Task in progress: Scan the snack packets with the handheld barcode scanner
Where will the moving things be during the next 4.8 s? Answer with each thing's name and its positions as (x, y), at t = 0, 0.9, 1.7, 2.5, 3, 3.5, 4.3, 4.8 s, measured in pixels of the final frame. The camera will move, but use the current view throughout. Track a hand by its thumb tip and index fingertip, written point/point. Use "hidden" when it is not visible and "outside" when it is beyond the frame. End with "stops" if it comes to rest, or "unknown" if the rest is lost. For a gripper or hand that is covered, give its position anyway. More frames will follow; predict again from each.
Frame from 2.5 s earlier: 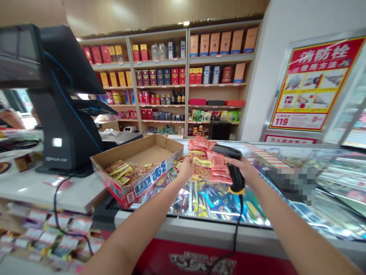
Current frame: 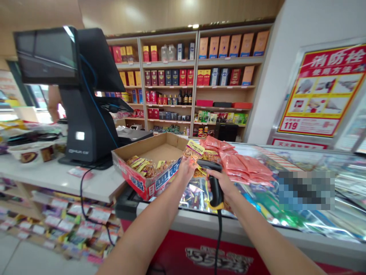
black handheld barcode scanner: (213, 179) (217, 182) (243, 159) (242, 162) (238, 163) (235, 164) (231, 172) (230, 172)
yellow-labelled snack packet: (193, 152) (194, 154) (213, 185) stops
yellow-labelled snack packet: hidden hidden hidden hidden (145, 167) (176, 135) (200, 157) (207, 163)
left hand: (192, 156)/(190, 150) (192, 156)/(190, 155) (220, 181)/(217, 169) (165, 163)/(167, 162) (138, 171)/(137, 168) (170, 138)/(168, 135) (189, 156)/(189, 161) (197, 161)/(196, 167)
right hand: (206, 170)/(208, 178) (211, 173)/(211, 180) (242, 153)/(236, 157) (241, 156)/(234, 159) (236, 158)/(230, 161) (233, 159)/(227, 163) (227, 165)/(220, 163) (224, 165)/(221, 170)

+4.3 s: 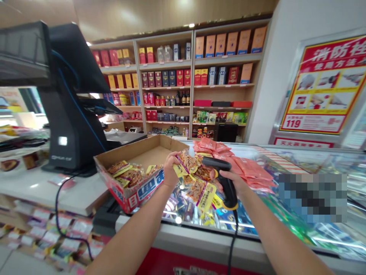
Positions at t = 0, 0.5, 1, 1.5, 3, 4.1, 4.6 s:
black handheld barcode scanner: (224, 178) (222, 178) (222, 179) (222, 171) (214, 162) (208, 171) (219, 159)
yellow-labelled snack packet: (185, 163) (193, 170) (191, 169) (187, 168) (175, 193) stops
yellow-labelled snack packet: hidden hidden hidden hidden hidden (182, 155) (194, 165)
left hand: (178, 161)/(178, 166) (186, 167)/(185, 173) (185, 166)/(186, 173) (180, 166)/(182, 170) unknown
right hand: (219, 171)/(212, 168) (216, 171)/(212, 176) (215, 172)/(213, 177) (217, 163)/(213, 168) (209, 157)/(207, 161) (200, 169)/(203, 173) (214, 154)/(211, 158)

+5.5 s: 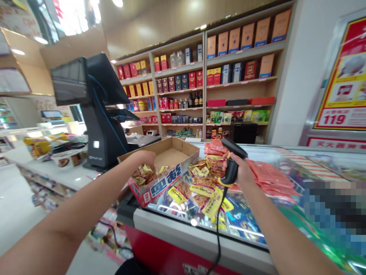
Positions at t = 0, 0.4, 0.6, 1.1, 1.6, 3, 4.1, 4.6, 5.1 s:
black handheld barcode scanner: (232, 160) (231, 161) (230, 161) (228, 162) (218, 171) (225, 163) (224, 164) (221, 169) (220, 172)
yellow-labelled snack packet: (146, 173) (146, 174) (149, 170) (193, 158) (191, 155) (190, 178) (191, 186) stops
yellow-labelled snack packet: hidden hidden hidden hidden hidden (150, 177) (164, 145) (188, 157) (187, 158)
left hand: (153, 173)/(153, 167) (148, 179)/(145, 172) (150, 167)/(148, 165) (192, 153)/(192, 153) (189, 158)/(192, 155) (186, 171)/(186, 166) (168, 144)/(164, 143) (187, 160)/(186, 159) (187, 161)/(187, 161)
right hand: (230, 153)/(226, 156) (228, 154)/(224, 158) (227, 155)/(224, 158) (224, 156)/(221, 160) (211, 167)/(211, 171) (221, 158)/(218, 162) (219, 159)/(216, 162) (215, 163)/(213, 167) (213, 165)/(213, 171)

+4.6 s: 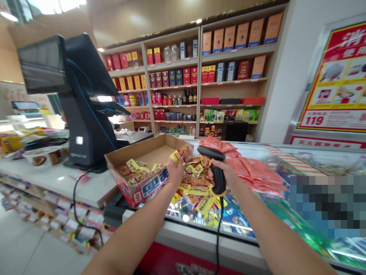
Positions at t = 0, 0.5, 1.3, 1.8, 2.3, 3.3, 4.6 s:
black handheld barcode scanner: (216, 167) (214, 169) (224, 158) (226, 158) (224, 158) (223, 158) (211, 171)
yellow-labelled snack packet: (182, 154) (181, 156) (188, 162) (191, 172) (189, 181) stops
yellow-labelled snack packet: hidden hidden hidden hidden (151, 170) (159, 146) (186, 157)
left hand: (181, 157)/(180, 156) (181, 159)/(181, 159) (185, 161)/(183, 159) (184, 164)/(185, 157) (158, 172)/(167, 161) (159, 144)/(156, 142) (183, 160)/(183, 163)
right hand: (210, 160)/(208, 165) (208, 162)/(207, 169) (221, 152)/(218, 156) (223, 151)/(221, 155) (222, 152)/(219, 156) (220, 152)/(217, 156) (203, 168)/(205, 173)

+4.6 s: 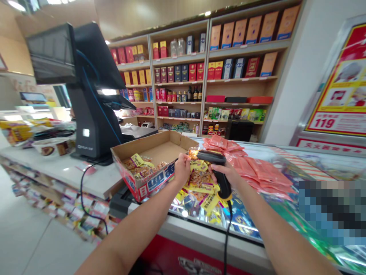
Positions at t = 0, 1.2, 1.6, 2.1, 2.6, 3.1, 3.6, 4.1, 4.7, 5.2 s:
black handheld barcode scanner: (218, 170) (228, 159) (229, 159) (229, 160) (227, 161) (224, 163) (218, 173) (217, 174) (227, 162) (228, 161)
yellow-labelled snack packet: (193, 154) (199, 171) (198, 175) (198, 175) (198, 175) (198, 175) (198, 175) (198, 175) (198, 175) hidden
yellow-labelled snack packet: hidden (135, 162) (135, 162) (137, 161) (161, 156) (189, 151) (188, 153) (188, 152) (196, 161) (197, 166)
left hand: (188, 157)/(188, 160) (191, 161)/(191, 160) (179, 152)/(182, 152) (135, 167)/(133, 162) unknown
right hand: (210, 166)/(211, 171) (224, 154)/(220, 158) (225, 153)/(220, 157) (224, 153)/(221, 158) (222, 155)/(218, 158) (220, 157)/(215, 161) (211, 171)/(209, 170) (209, 172)/(210, 176) (221, 155)/(218, 160) (222, 154)/(219, 159)

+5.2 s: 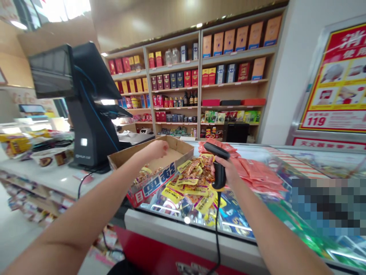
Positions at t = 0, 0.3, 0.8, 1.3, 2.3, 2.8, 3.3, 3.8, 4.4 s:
black handheld barcode scanner: (219, 163) (219, 163) (218, 162) (218, 163) (210, 173) (215, 166) (218, 162) stops
yellow-labelled snack packet: hidden (135, 175) (142, 159) (180, 147) (183, 156) (185, 155) (193, 164) (191, 169) (191, 169)
yellow-labelled snack packet: hidden hidden hidden (136, 170) (136, 170) (136, 170) (136, 170) (136, 170) (140, 160)
left hand: (164, 157)/(167, 153) (138, 172)/(147, 168) (144, 153)/(142, 154) (177, 144)/(174, 143) (188, 162)/(181, 164) (189, 160)/(186, 160) (190, 163)/(187, 155) (153, 159)/(155, 154) (145, 158)/(142, 155)
right hand: (213, 157)/(211, 162) (214, 157)/(212, 162) (213, 158)/(211, 161) (213, 158)/(212, 161) (202, 175)/(203, 175) (209, 161)/(208, 165) (213, 157)/(211, 162) stops

